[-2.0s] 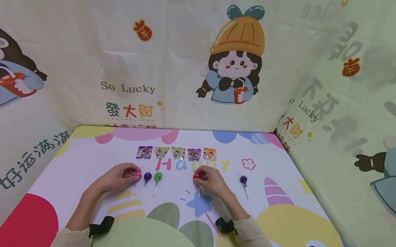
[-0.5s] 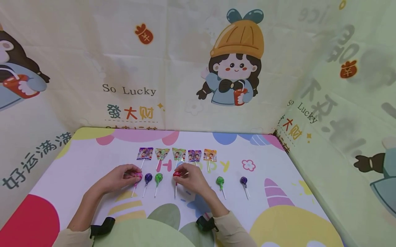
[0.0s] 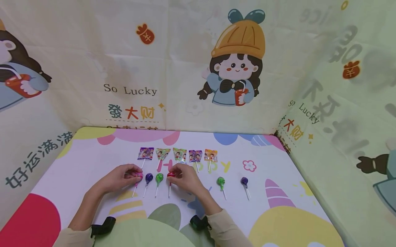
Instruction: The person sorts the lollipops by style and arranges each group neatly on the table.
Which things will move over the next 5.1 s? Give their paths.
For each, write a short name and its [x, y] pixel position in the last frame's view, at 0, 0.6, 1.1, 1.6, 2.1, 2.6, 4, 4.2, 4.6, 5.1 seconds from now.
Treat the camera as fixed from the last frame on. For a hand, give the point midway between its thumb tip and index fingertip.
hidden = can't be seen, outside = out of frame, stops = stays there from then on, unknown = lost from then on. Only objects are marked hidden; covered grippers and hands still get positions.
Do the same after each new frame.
right hand: [167, 177] [165, 179] [165, 179] [166, 178] [166, 178] [170, 178] [193, 180] [196, 180] [200, 180] [208, 178]

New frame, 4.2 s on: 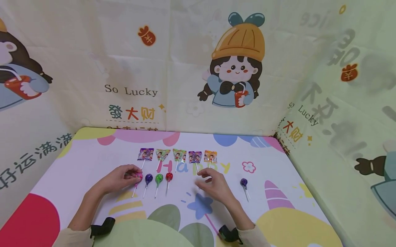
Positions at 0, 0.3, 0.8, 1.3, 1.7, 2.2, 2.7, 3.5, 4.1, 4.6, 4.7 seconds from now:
green round lollipop: [220, 182] [220, 182] [220, 182] [220, 182] [220, 182] [220, 181] [220, 181] [219, 180] [213, 178] [204, 177] [203, 177]
right hand: [196, 181] [200, 180] [208, 179] [216, 177] [217, 180] [217, 183] [217, 183] [217, 183] [210, 180] [201, 179] [199, 179]

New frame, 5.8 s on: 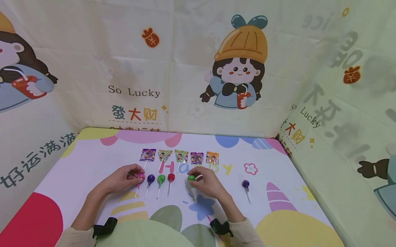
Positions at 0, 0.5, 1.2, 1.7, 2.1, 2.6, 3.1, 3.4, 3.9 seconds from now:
green round lollipop: [191, 178] [185, 179] [181, 178] stops
right hand: [187, 180] [181, 181] [176, 181] [176, 180] [176, 181] [178, 180] [184, 181] [191, 181] [199, 184]

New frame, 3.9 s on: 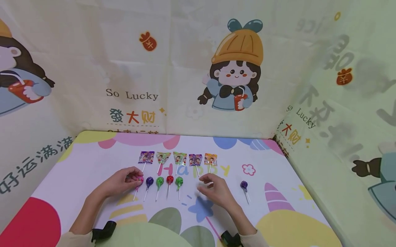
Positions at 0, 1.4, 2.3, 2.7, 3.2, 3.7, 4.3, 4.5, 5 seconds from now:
right hand: [198, 186] [217, 184] [231, 181] [239, 176] [245, 174] [247, 176] [245, 179] [244, 180] [242, 182]

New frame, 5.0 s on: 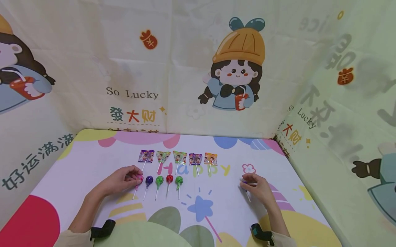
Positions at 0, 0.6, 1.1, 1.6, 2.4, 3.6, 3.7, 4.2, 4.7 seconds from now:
purple round lollipop: [244, 183] [244, 183] [244, 183] [244, 183] [242, 181] [234, 179] [233, 179] [229, 179] [223, 179]
right hand: [243, 182] [243, 184] [242, 184] [242, 184] [240, 183] [232, 181] [231, 181] [226, 181] [220, 181]

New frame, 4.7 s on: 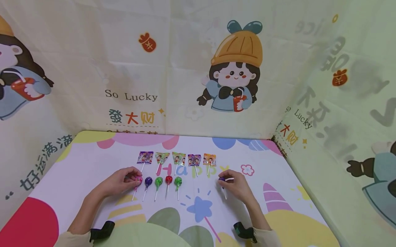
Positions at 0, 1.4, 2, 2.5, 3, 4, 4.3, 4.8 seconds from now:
purple round lollipop: [222, 180] [206, 180] [199, 182] [193, 181] [189, 181] stops
right hand: [219, 181] [202, 182] [195, 184] [189, 183] [186, 182] stops

